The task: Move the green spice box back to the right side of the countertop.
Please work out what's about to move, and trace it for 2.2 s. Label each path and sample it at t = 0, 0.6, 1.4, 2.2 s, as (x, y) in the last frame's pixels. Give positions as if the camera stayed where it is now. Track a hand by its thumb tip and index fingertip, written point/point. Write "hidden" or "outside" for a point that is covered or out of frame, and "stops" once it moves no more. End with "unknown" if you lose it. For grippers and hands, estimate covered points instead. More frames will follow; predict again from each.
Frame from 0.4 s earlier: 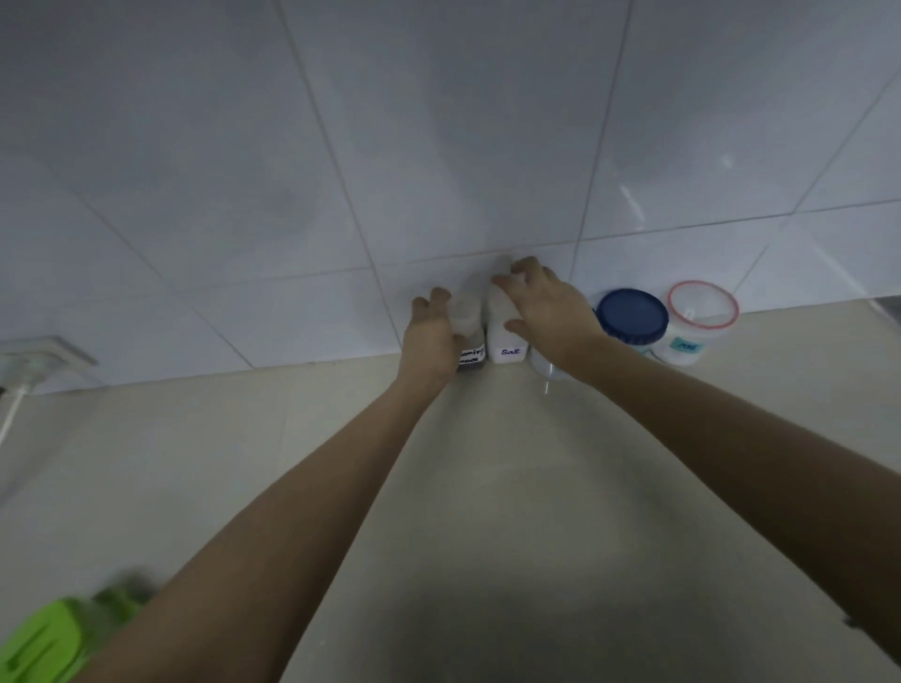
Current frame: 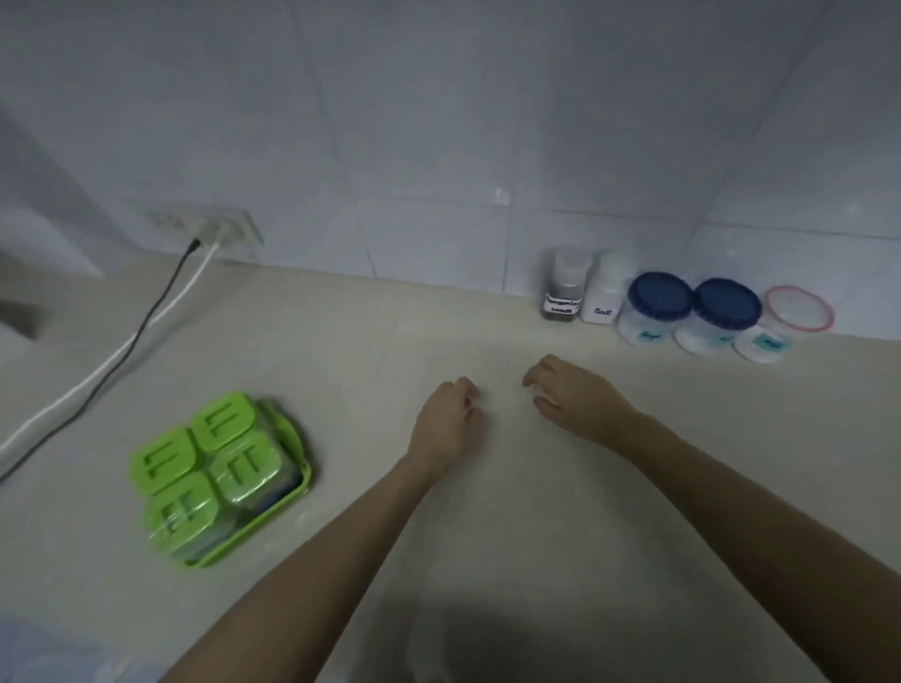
green four-compartment spice box: (222, 476) (236, 472) (418, 392) (482, 327)
left hand: (472, 408)/(472, 396) (160, 598)/(157, 596) (364, 417)/(348, 399) (445, 325)/(428, 317)
right hand: (539, 399)/(529, 385) (239, 466)/(276, 452) (437, 406)/(455, 425) (514, 324)/(516, 345)

